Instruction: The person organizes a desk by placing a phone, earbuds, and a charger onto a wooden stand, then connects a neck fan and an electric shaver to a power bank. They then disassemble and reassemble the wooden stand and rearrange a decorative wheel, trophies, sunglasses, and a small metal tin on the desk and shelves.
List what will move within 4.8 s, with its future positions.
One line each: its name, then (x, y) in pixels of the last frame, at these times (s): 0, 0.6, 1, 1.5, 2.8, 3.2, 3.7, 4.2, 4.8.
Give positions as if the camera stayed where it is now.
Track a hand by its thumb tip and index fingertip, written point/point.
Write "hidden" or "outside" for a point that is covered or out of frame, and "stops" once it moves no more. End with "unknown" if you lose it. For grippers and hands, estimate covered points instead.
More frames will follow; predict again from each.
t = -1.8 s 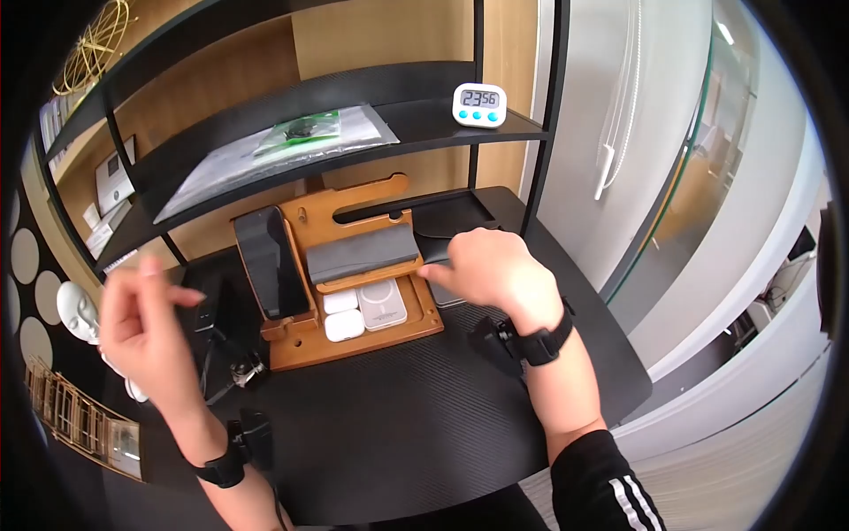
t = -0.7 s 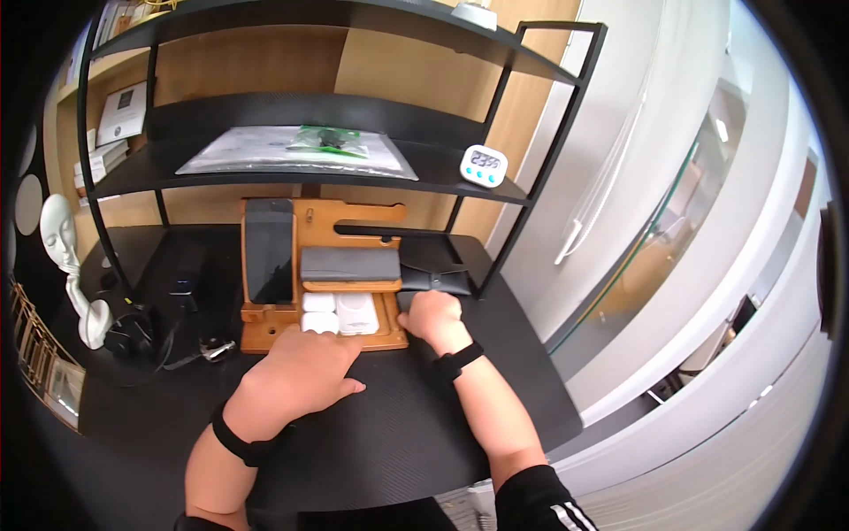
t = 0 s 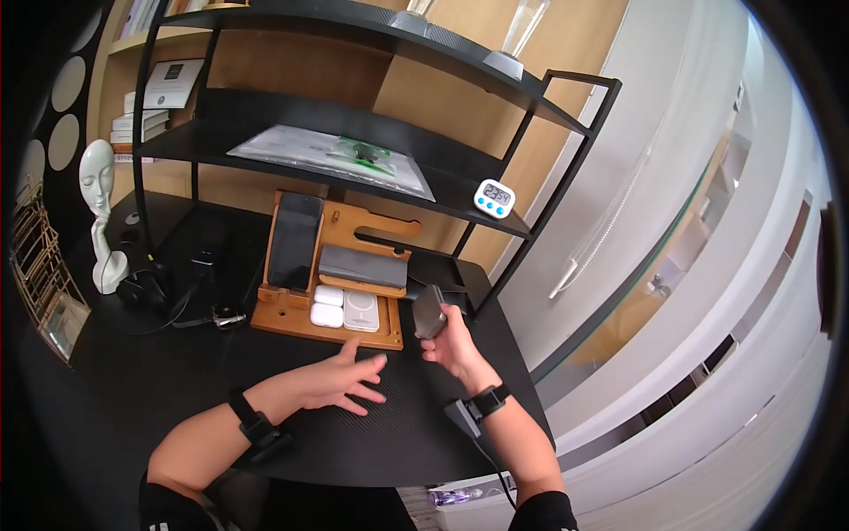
metal tin base with black foam insert: (427, 313) (345, 342) (349, 349) (352, 354) (310, 322) (332, 337) (346, 342) stops
silver metal tin lid: (436, 309) (352, 333) (359, 338) (372, 338) (354, 336) (348, 356) stops
silver teardrop-shaped ring tool: hidden hidden hidden hidden (311, 318) (332, 331) (352, 333) (359, 336) (363, 355)
left hand: (388, 367)/(365, 343) (354, 338)/(363, 361) (361, 351)/(365, 363) (358, 350)/(368, 366) (303, 306)/(319, 312) (312, 316)/(340, 327) (344, 337)/(343, 317) (353, 343)/(347, 318) (340, 331)/(347, 321)
right hand: (437, 306)/(417, 323) (352, 350)/(343, 338) (352, 366)/(342, 334) (365, 359)/(346, 346) (359, 353)/(357, 331) (359, 356)/(353, 339) (347, 368)/(350, 352) (349, 366)/(351, 343) (364, 345)/(361, 359)

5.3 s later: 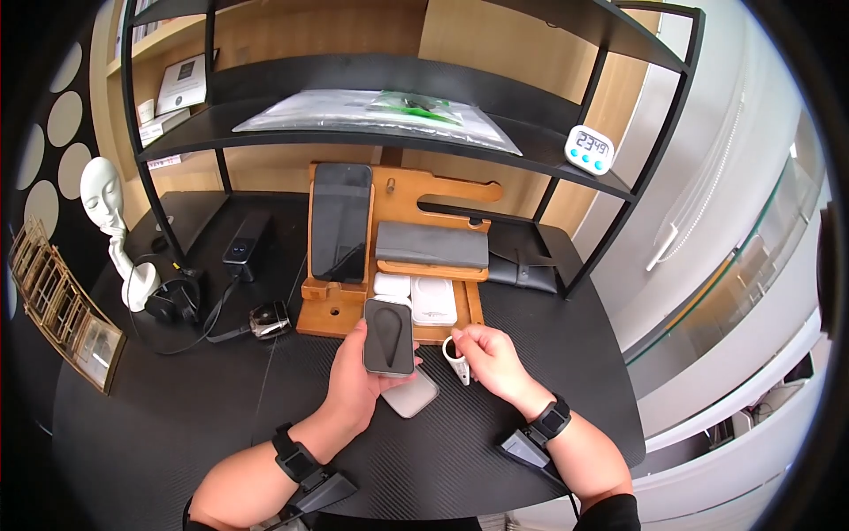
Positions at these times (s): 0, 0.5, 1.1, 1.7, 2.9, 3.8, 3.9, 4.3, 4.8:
metal tin base with black foam insert: (389, 337) (382, 335) (445, 368) (505, 342) (511, 340) stops
left hand: (360, 320)/(401, 326) (350, 319)/(395, 323) (411, 350)/(425, 354) (382, 332)/(393, 333) (403, 352)/(414, 352) unknown
right hand: (457, 333)/(460, 356) (462, 335)/(464, 327) (449, 347)/(446, 321) (501, 309)/(500, 316) (456, 346)/(451, 339) (445, 361)/(439, 355) (445, 361)/(439, 355) (442, 367)/(437, 360) (449, 357)/(444, 350)

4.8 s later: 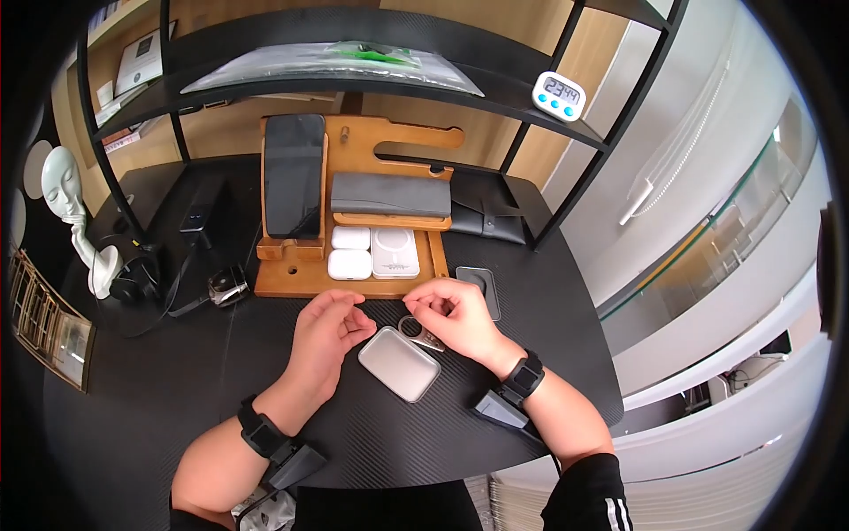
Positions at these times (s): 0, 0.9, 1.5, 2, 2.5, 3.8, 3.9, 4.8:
silver metal tin lid: (399, 364) (399, 364) (399, 364) (447, 353) (428, 332) (464, 354) (483, 364) (336, 407)
silver teardrop-shaped ring tool: (418, 332) (385, 332) (366, 332) hidden hidden (109, 373) stops
white magnetic power bank: (394, 252) (394, 252) (394, 252) (394, 252) (389, 248) (447, 339) stops
left hand: (347, 297)/(359, 299) (352, 300)/(365, 303) (381, 326)/(388, 321) (372, 320)/(372, 320) (383, 339)/(383, 334) (387, 348)/(384, 339) (389, 352)/(386, 342) (369, 337)/(376, 332)
right hand: (412, 311)/(407, 305) (413, 345)/(401, 332) (399, 363)/(389, 355) (414, 287)/(414, 261) (386, 280)/(387, 239) (467, 420)/(466, 361) (488, 424)/(482, 373) (366, 448)/(342, 427)

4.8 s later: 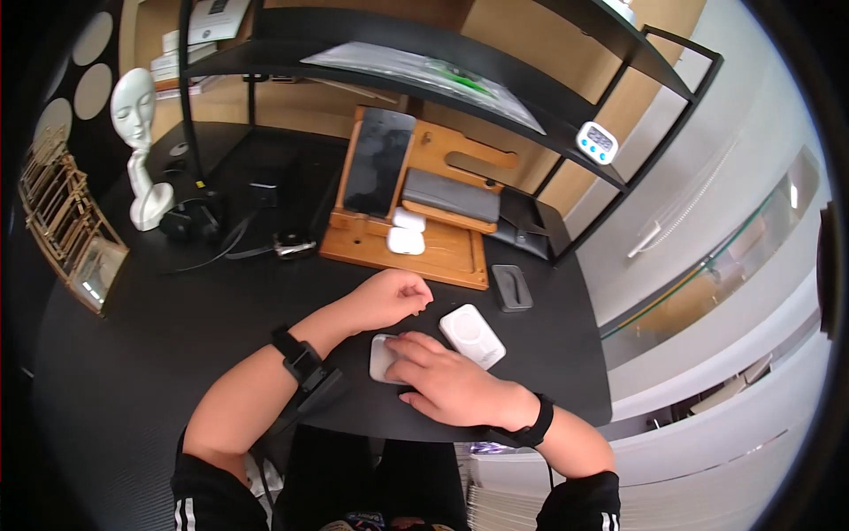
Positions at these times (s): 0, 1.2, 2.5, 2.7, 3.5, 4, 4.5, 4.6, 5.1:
silver metal tin lid: (389, 358) (192, 319) stops
wide white earbuds case: (406, 242) (406, 242) (407, 271) (406, 277) (501, 274) (527, 279) stops
left hand: (423, 305)/(428, 304) (398, 264)/(409, 265) (399, 272)/(404, 276) (403, 278)/(408, 276) (408, 286)/(416, 288) (409, 288)/(417, 290) (410, 288)/(419, 291) (410, 286)/(419, 289) (395, 277)/(403, 270)
right hand: (409, 398)/(394, 375) (430, 270)/(415, 269) (407, 285)/(412, 264) (414, 279)/(413, 267) (519, 260)/(512, 266) (541, 271)/(539, 274) (564, 252)/(562, 251) (549, 247)/(548, 247) (431, 253)/(437, 249)

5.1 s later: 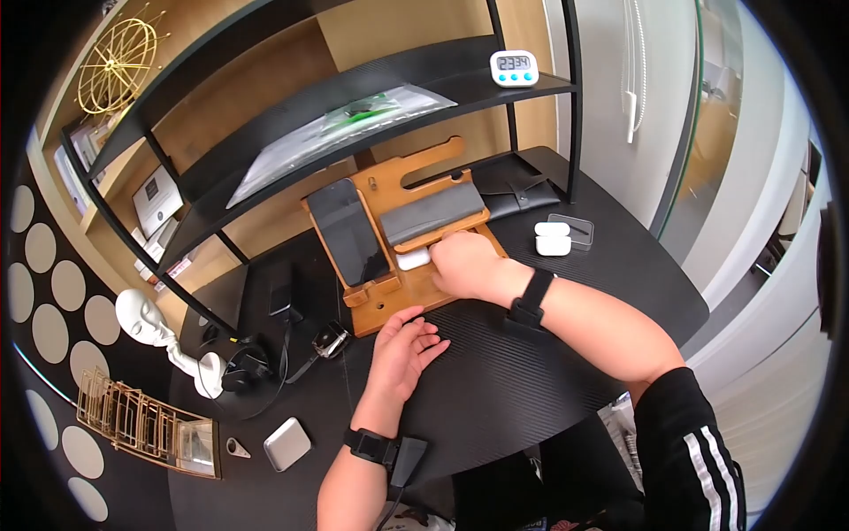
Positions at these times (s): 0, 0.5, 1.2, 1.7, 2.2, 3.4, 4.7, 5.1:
small white earbuds case: (413, 259) (406, 265) (437, 336) (428, 328) (438, 328) (432, 331) (398, 315) (383, 319)
pair of white earbuds: hidden hidden hidden (434, 314) (440, 306) (442, 314) (454, 309) (402, 349)
left hand: (420, 321)/(424, 309) (419, 322)/(422, 311) (435, 322)/(440, 318) (409, 317)/(420, 316) (432, 323)/(428, 317) (425, 320)/(425, 317) (384, 314)/(384, 308) (357, 316)/(360, 310)
right hand: (441, 278)/(446, 268) (409, 280)/(424, 259) (443, 348)/(447, 327) (445, 317)/(436, 307) (446, 319)/(447, 313) (449, 317)/(448, 324) (460, 299)/(457, 298) (437, 342)/(417, 318)

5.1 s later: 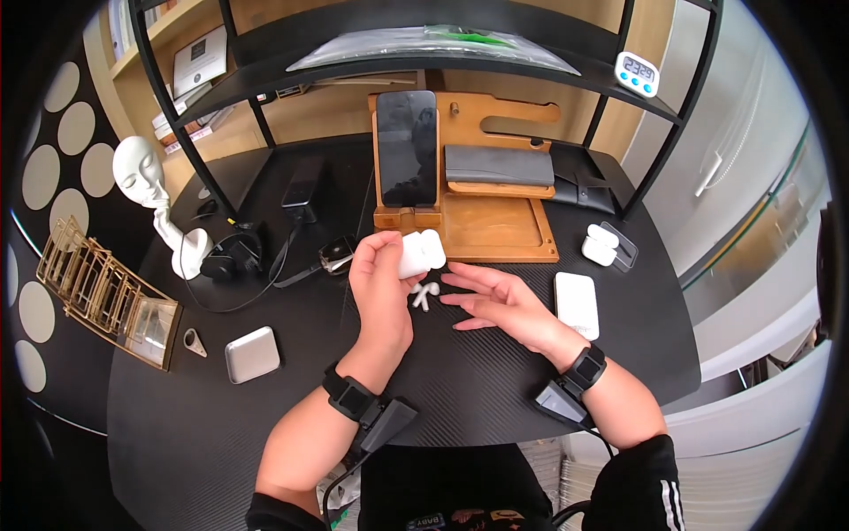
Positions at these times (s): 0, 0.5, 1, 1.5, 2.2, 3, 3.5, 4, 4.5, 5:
small white earbuds case: (419, 254) (427, 262) (367, 250) (309, 285) (205, 394) stops
pair of white earbuds: (424, 293) (400, 296) (379, 298) (305, 329) (294, 322) stops
left hand: (392, 240)/(397, 234) (404, 245)/(409, 238) (346, 240)/(352, 241) (290, 269)/(298, 268) (202, 373)/(200, 373) (451, 291)/(442, 249) (522, 196)/(526, 149) (518, 189)/(517, 148) (513, 182)/(523, 143) (518, 198)/(525, 156)
right hand: (468, 300)/(452, 266) (466, 300)/(450, 287) (469, 309)/(450, 294) (467, 314)/(451, 305) (468, 314)/(453, 306) (464, 315)/(451, 311) (465, 310)/(449, 304) (461, 313)/(446, 309) stops

